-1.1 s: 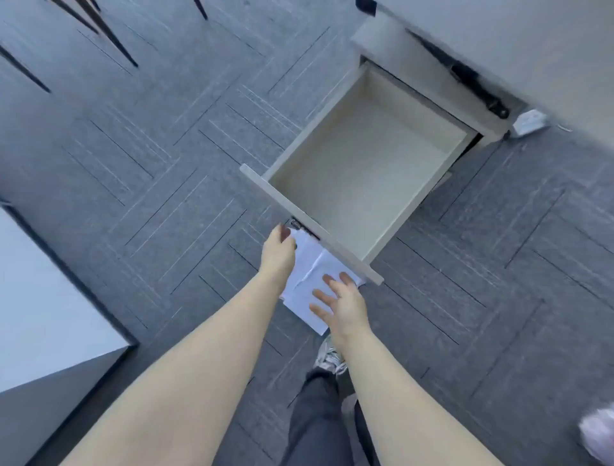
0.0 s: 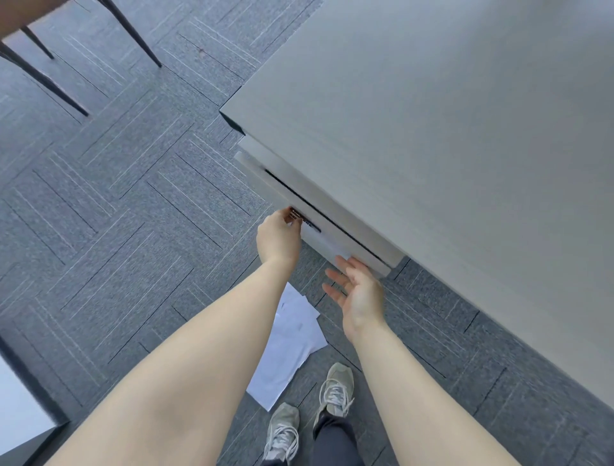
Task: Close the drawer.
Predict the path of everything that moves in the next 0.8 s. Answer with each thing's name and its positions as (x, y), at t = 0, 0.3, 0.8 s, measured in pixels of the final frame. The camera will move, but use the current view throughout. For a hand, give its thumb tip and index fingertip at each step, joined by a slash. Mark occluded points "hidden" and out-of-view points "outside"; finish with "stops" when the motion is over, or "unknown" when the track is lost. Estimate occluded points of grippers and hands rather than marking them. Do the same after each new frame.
left hand: (298, 218)/(297, 213) (304, 208)/(300, 204) (300, 205)/(298, 219)

